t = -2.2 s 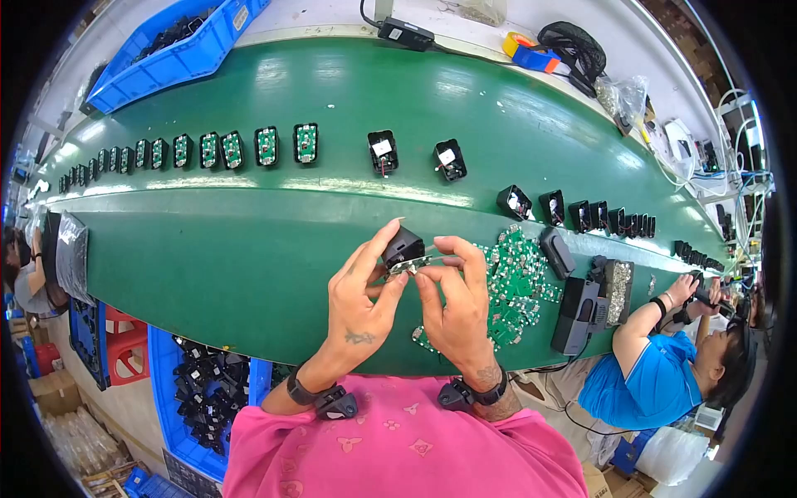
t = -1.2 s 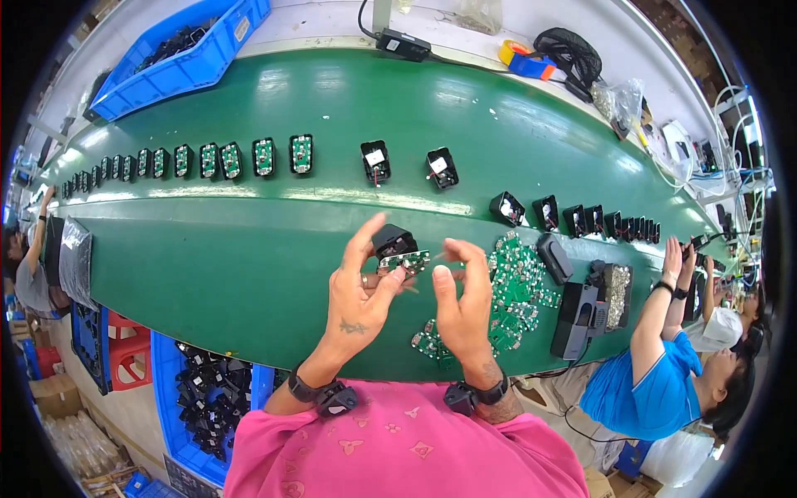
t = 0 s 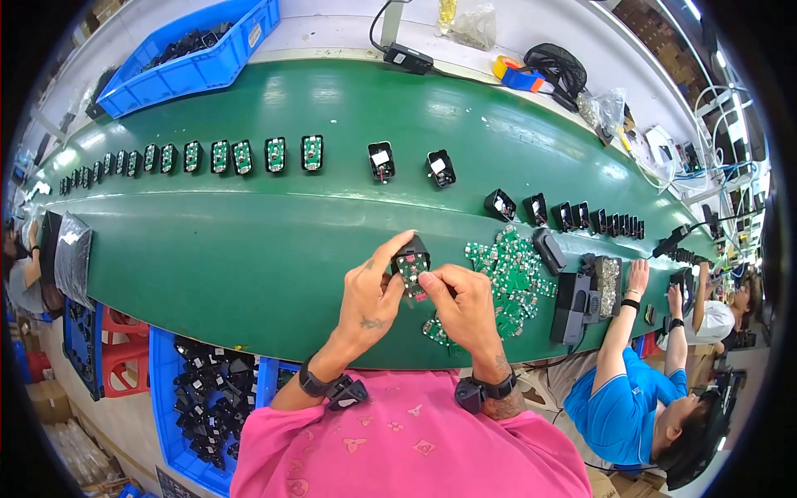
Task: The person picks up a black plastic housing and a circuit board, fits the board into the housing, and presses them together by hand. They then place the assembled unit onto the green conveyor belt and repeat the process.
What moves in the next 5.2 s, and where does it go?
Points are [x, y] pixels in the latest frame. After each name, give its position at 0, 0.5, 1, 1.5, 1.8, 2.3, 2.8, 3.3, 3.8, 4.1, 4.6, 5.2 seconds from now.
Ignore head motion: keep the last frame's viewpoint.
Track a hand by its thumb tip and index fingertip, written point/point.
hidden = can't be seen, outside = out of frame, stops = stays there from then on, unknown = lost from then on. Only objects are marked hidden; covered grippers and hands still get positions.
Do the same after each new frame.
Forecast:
black plastic housing: [411, 261] [416, 256] [400, 227] [392, 235] [404, 234] [409, 243] [443, 246] [436, 242] [429, 239] [427, 238] [455, 242] [413, 223]
green circuit board: [412, 274] [416, 258] [423, 230] [399, 246] [406, 242] [409, 242] [446, 244] [440, 240] [433, 237] [432, 238] [459, 238] hidden
left hand: [396, 276]/[405, 230] [408, 262]/[410, 236] [398, 254]/[391, 222] [370, 259]/[378, 217] [390, 263]/[399, 226] [403, 249]/[402, 232] [424, 253]/[427, 235] [414, 242]/[418, 228] [409, 239]/[412, 224] [406, 237]/[411, 225] [424, 245]/[427, 229] [390, 241]/[390, 222]
right hand: [424, 276]/[429, 286] [426, 266]/[427, 249] [428, 249]/[431, 257] [393, 266]/[398, 278] [411, 263]/[420, 276] [417, 263]/[425, 263] [442, 262]/[444, 233] [426, 252]/[425, 228] [420, 247]/[421, 224] [429, 252]/[428, 221] [430, 257]/[439, 218] [398, 246]/[399, 210]

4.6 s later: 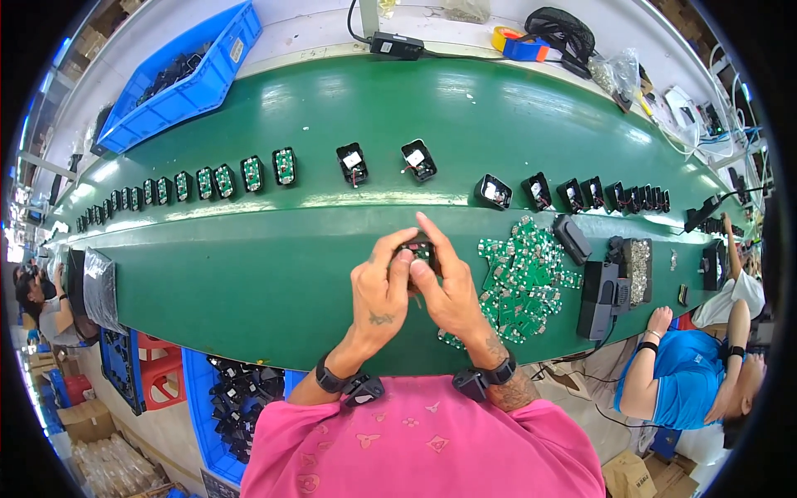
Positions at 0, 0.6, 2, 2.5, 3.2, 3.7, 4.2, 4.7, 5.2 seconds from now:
black plastic housing: [418, 256] [371, 241] [319, 170] [314, 163] stops
green circuit board: [417, 254] hidden [319, 168] [314, 161] stops
black plastic housing: [352, 163] [352, 163] [352, 163] [358, 159] [426, 248] [432, 240] [439, 245] [455, 266] [456, 266]
green circuit board: hidden hidden hidden [493, 253] [473, 252] [448, 265] [466, 280] [465, 275] [473, 269]
left hand: [404, 252]/[408, 233] [367, 252]/[366, 230] [310, 166]/[307, 152] [355, 184]/[345, 137] [420, 275]/[434, 260] [438, 260]/[452, 237] [443, 270]/[458, 246] [453, 294]/[458, 280] [453, 273]/[458, 266]
right hand: [414, 264]/[421, 218] [379, 254]/[373, 216] [414, 253]/[411, 236] [493, 263]/[501, 238] [486, 251]/[481, 232] [463, 260]/[460, 244] [476, 276]/[469, 256] [478, 276]/[472, 273] [480, 270]/[475, 256]

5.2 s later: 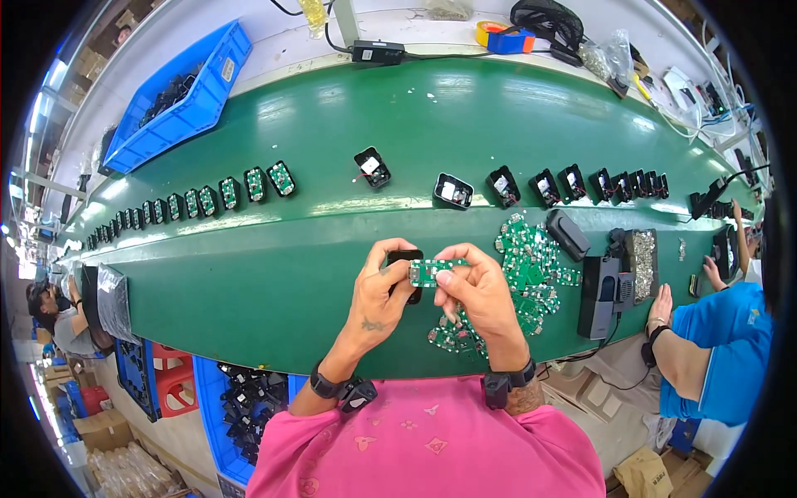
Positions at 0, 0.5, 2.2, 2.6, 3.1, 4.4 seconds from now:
black plastic housing: [403, 271] [420, 262] [428, 267] [419, 259] [437, 268] [450, 269]
green circuit board: [435, 273] [438, 275] [441, 274] [434, 263] [450, 275] [450, 269]
left hand: [414, 277]/[420, 270] [423, 295]/[415, 231] [424, 286]/[433, 249] [421, 273]/[420, 237] [431, 290]/[437, 245] [442, 269]/[445, 245]
right hand: [440, 274]/[438, 260] [440, 278]/[442, 263] [445, 289]/[451, 290] [448, 268]/[452, 273] [457, 272]/[459, 280] [455, 266]/[464, 258]

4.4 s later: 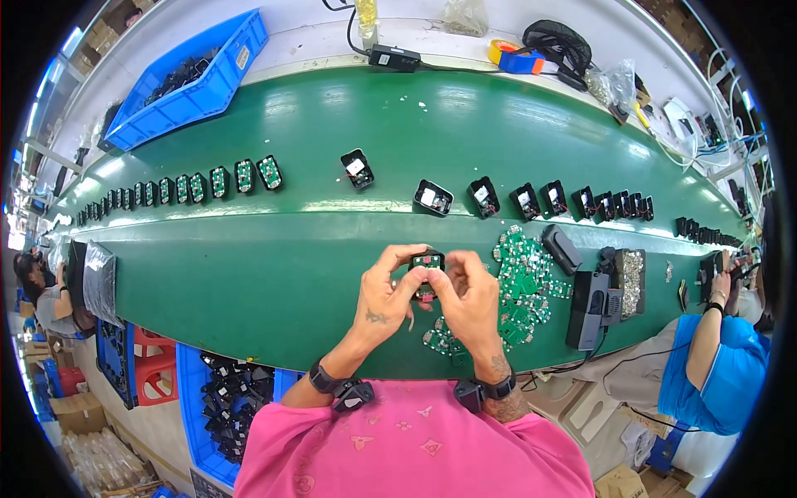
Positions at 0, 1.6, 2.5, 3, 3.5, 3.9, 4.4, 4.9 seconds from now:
black plastic housing: [427, 273] [309, 168] stops
green circuit board: [427, 273] [309, 167] stops
black plastic housing: [357, 168] [386, 203] [433, 277] [437, 282] [430, 273] [441, 276] [460, 272] [462, 274]
green circuit board: hidden [468, 286] [443, 282] [456, 291] [484, 262] [450, 281] stops
left hand: [420, 272]/[424, 249] [394, 222]/[378, 170] [431, 272]/[438, 280] [437, 283]/[439, 292] [437, 274]/[439, 278] [440, 290]/[446, 283] [447, 287]/[450, 244] [452, 285]/[453, 248]
right hand: [433, 271]/[443, 263] [471, 272]/[471, 242] [462, 286]/[452, 269] [461, 284]/[463, 283] [483, 270]/[477, 266] [465, 285]/[462, 276] [464, 283]/[473, 265] [465, 281]/[468, 263]

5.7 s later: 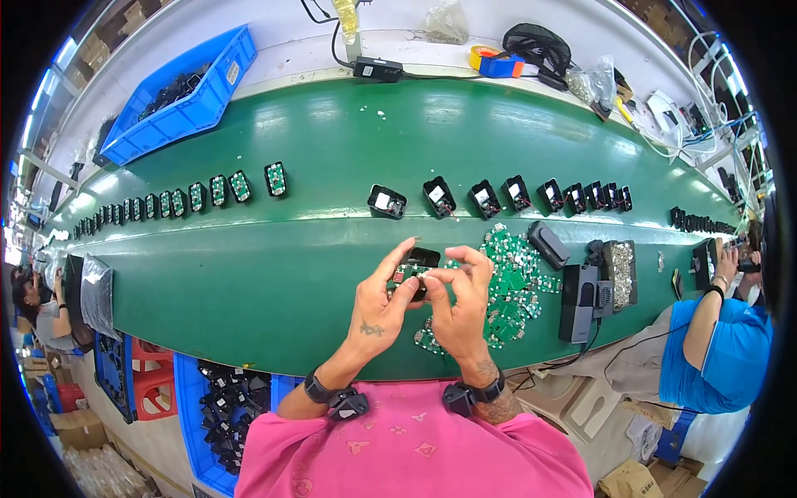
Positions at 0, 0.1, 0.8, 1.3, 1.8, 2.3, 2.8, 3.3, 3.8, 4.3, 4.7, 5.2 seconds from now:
black plastic housing: [421, 270] [423, 269] [424, 261] [426, 256] [428, 259] [424, 267] [404, 271] [407, 288] [412, 297] [411, 284] [410, 291] [401, 290]
green circuit board: [416, 276] [418, 275] [426, 271] [426, 273] [430, 278] [421, 282] [413, 287] [420, 285] [426, 305] [417, 310] [411, 296] [401, 290]
left hand: [415, 280]/[411, 241] [417, 280]/[412, 239] [417, 279]/[408, 234] [415, 280]/[413, 236] [417, 285]/[424, 243] [418, 288]/[430, 251] [400, 298]/[400, 256] [420, 317]/[413, 258] [412, 310]/[412, 272] [398, 304]/[401, 273] [400, 300]/[399, 271] [392, 289]/[388, 273]
right hand: [428, 278]/[432, 275] [433, 275]/[437, 271] [434, 281]/[435, 284] [430, 286]/[435, 288] [432, 289]/[437, 291] [433, 286]/[436, 289] [416, 296]/[418, 295] [429, 283]/[439, 300] [440, 288]/[440, 301] [416, 314]/[425, 334] [416, 299]/[430, 317] [408, 290]/[407, 263]

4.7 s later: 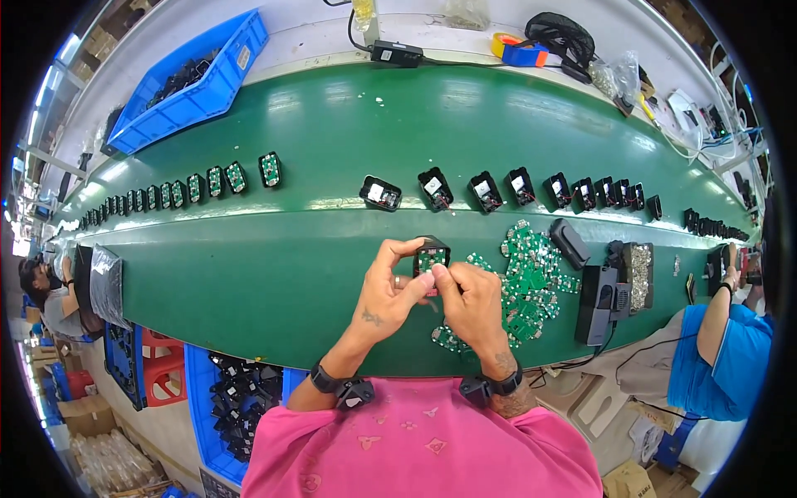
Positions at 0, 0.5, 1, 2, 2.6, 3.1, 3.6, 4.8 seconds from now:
black plastic housing: [431, 260] [421, 261] [360, 224] [431, 308] [349, 216] [314, 166] stops
green circuit board: [432, 265] [421, 261] [360, 225] hidden [350, 216] [314, 165] stops
black plastic housing: [380, 193] [380, 193] [380, 193] [380, 193] [380, 193] [380, 193] [428, 234] [429, 261]
green circuit board: hidden hidden hidden hidden hidden [487, 259] [432, 268] [444, 272]
left hand: [420, 270]/[419, 242] [413, 259]/[408, 245] [361, 221]/[359, 209] [433, 307]/[424, 301] [329, 201]/[335, 192] [352, 191]/[308, 172] [428, 256]/[412, 211] [431, 278]/[444, 267]
right hand: [436, 269]/[450, 288] [429, 260]/[427, 234] [415, 251]/[422, 211] [416, 310]/[424, 285] [423, 276]/[430, 248] [485, 268]/[497, 256] [425, 271]/[427, 243] [454, 274]/[453, 257]

